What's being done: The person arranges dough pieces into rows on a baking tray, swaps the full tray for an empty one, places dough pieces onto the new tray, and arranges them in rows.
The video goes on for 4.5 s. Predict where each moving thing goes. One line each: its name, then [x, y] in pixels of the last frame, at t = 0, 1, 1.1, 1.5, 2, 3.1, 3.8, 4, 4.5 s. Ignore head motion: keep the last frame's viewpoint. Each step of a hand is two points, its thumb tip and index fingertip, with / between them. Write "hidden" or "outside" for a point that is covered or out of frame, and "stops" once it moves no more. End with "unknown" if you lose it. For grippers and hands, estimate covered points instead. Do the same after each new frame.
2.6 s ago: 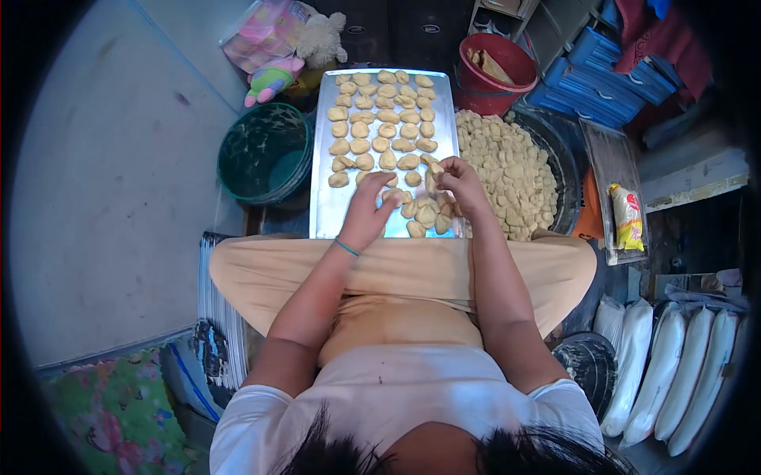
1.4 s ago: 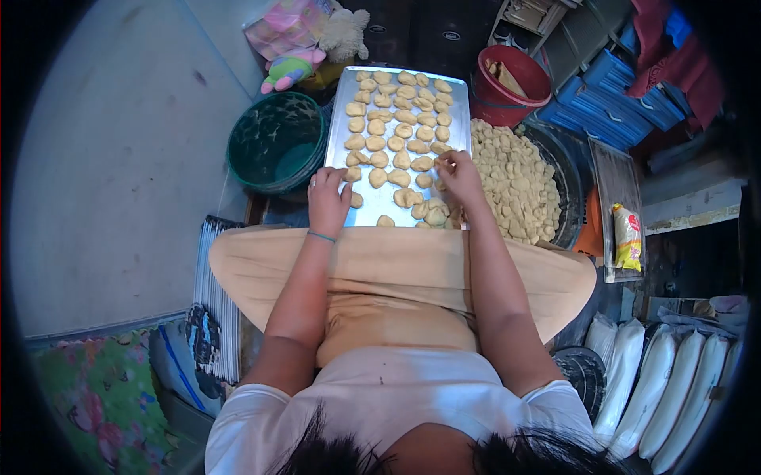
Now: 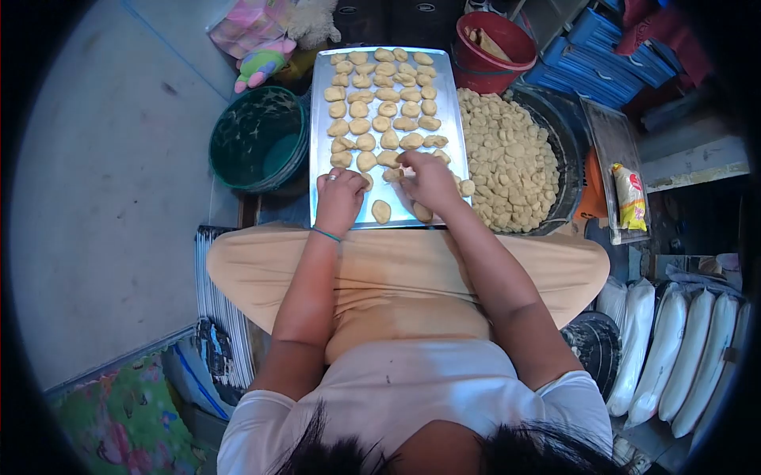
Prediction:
oval dough piece: [380, 210] [380, 210] [380, 210] [380, 210] [380, 210] [383, 206] [394, 195] stops
oval dough piece: [422, 211] [422, 211] [422, 211] [422, 211] [422, 211] [409, 202] stops
left hand: [363, 194]/[365, 185] [424, 186]/[430, 174] [430, 196]/[436, 185] [427, 208]/[433, 197] [353, 213]/[361, 198] [366, 226]/[376, 210] [401, 222]/[418, 208] [396, 228]/[406, 222] [390, 219]/[387, 202]
right hand: [399, 181]/[398, 161] [446, 172]/[448, 165] [454, 164]/[455, 158] [444, 183]/[442, 180] [431, 219]/[446, 193] [411, 209]/[410, 199] [442, 222]/[447, 202] [435, 208]/[447, 191] [437, 201]/[439, 183]

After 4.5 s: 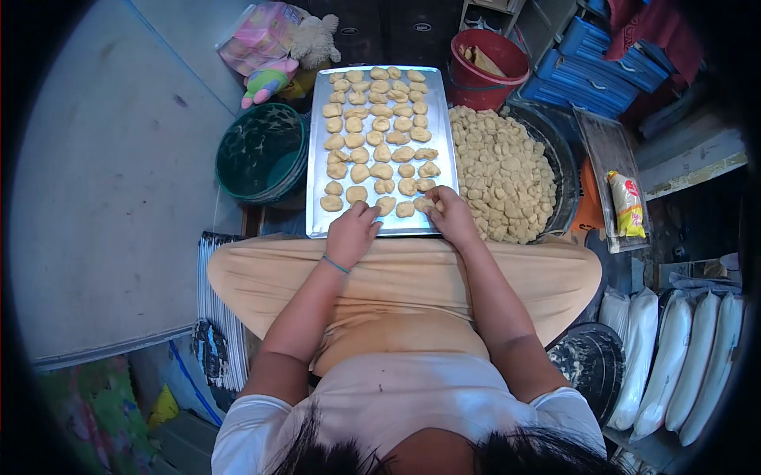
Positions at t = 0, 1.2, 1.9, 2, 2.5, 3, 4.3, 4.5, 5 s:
worn metal baking tray: hidden hidden hidden hidden [217, 328] [232, 325] [154, 292] [154, 242] [274, 158]
left hand: [380, 227]/[378, 210] [380, 224]/[383, 209] [382, 222]/[382, 209] [385, 207]/[382, 192] [379, 229]/[366, 198] [242, 333]/[230, 329] [124, 364]/[125, 355] [95, 322]/[96, 307] [222, 53]/[224, 60]
right hand: [427, 210]/[428, 193] [425, 165]/[428, 152] [416, 86]/[423, 79] [423, 74]/[425, 73] [475, 142]/[485, 124] [393, 306]/[385, 290] [383, 255]/[368, 232] [336, 236]/[337, 185] [252, 292]/[282, 171]

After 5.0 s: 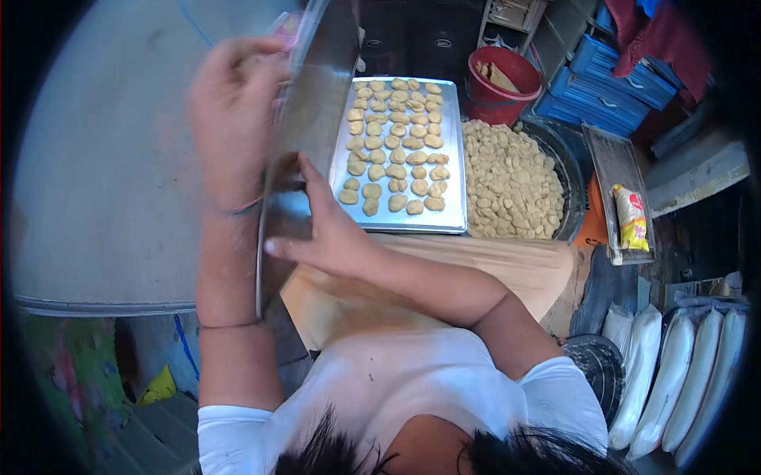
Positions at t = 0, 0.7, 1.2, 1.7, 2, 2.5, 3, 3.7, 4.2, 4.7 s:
worn metal baking tray: [307, 137] [321, 222] [378, 133] [396, 151] stops
handful of dough pieces: hidden hidden hidden hidden hidden hidden hidden [507, 214] [510, 205] [529, 142]
left hand: [279, 54]/[278, 59] [245, 170]/[243, 168] [301, 141]/[299, 138] [333, 155]/[330, 148] [334, 159]/[330, 149] [335, 154]/[327, 142] [452, 132]/[450, 111] [497, 225]/[493, 197] [498, 206]/[504, 189] [520, 146]/[524, 126]
right hand: [273, 248]/[310, 153] [357, 244]/[344, 203] [459, 133]/[460, 114] [456, 165]/[463, 149] [454, 172]/[466, 151] [401, 141]/[419, 120] [531, 188]/[552, 196] [519, 207]/[538, 209] [514, 216]/[521, 198] [524, 154]/[538, 136]

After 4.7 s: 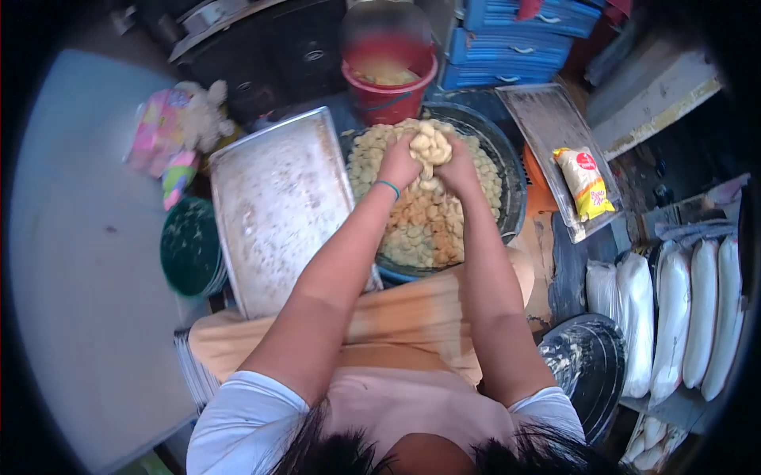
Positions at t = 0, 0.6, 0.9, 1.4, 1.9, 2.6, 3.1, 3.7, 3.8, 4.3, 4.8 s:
handful of dough pieces: [429, 147] [270, 210] [275, 217] [272, 222] [280, 221] stops
oval dough piece: hidden hidden hidden hidden hidden hidden [256, 158] [256, 158] [256, 158] [263, 155] [271, 135]
left hand: [416, 161]/[415, 133] [262, 228]/[249, 197] [250, 225]/[245, 198] [242, 234]/[241, 221] [226, 182]/[224, 171] [232, 159]/[231, 149] [214, 147]/[218, 143] [212, 166]/[214, 159] [207, 163]/[208, 154] [222, 168]/[225, 155] [246, 160]/[241, 148]
right hand: [426, 166]/[438, 135] [271, 222]/[270, 183] [283, 212]/[271, 181] [272, 200]/[269, 181] [250, 208]/[247, 190] [250, 177]/[247, 139] [236, 132]/[237, 123] [255, 124]/[258, 117] [262, 115]/[266, 106] [274, 164]/[270, 149] [263, 182]/[256, 171]

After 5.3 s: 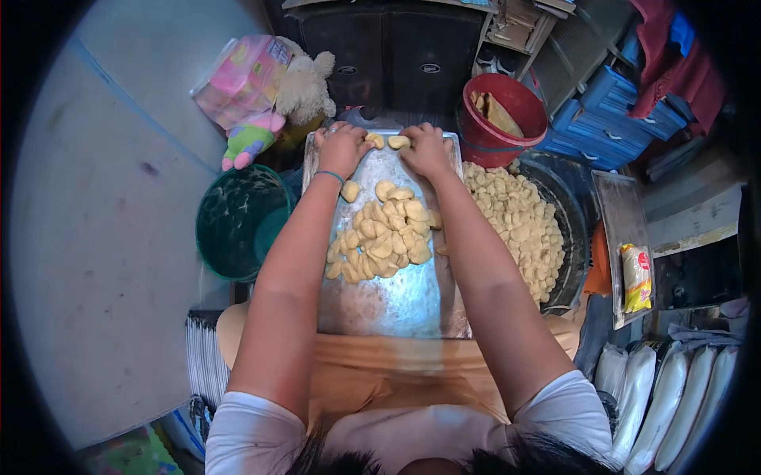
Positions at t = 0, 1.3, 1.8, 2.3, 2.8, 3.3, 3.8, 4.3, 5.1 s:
left hand: [373, 150]/[363, 139] [345, 174]/[340, 157] [345, 174]/[340, 159] [345, 175]/[341, 161] [345, 172]/[341, 159] [345, 172]/[342, 159] [341, 169]/[336, 158] [359, 185]/[358, 170] [367, 164]/[364, 152]
right hand: [402, 155]/[404, 132] [374, 157]/[371, 136] [359, 154]/[353, 134] [426, 156]/[422, 134] [385, 156]/[381, 136] [357, 151]/[360, 135] [355, 149]/[353, 124] [384, 179]/[374, 166] [398, 190]/[400, 176]

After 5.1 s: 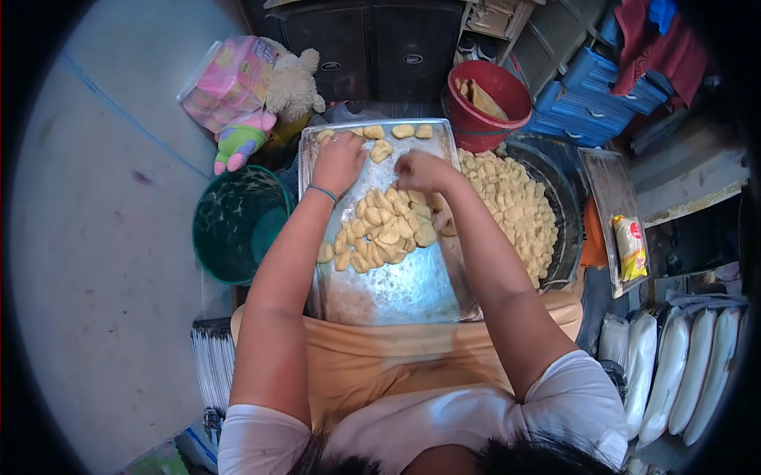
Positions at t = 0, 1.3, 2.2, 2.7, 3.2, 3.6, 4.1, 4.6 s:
left hand: [366, 155]/[361, 143] [374, 175]/[372, 160] [342, 178]/[337, 161] [368, 180]/[372, 167] [390, 184]/[390, 169] [395, 169]/[398, 165] [345, 215]/[352, 199] [344, 192]/[351, 177]
right hand: [397, 178]/[398, 164] [429, 158]/[422, 145] [393, 187]/[383, 173] [388, 184]/[389, 171] [403, 185]/[408, 166] [434, 167]/[430, 151] [431, 160]/[436, 150] [380, 173]/[377, 160]

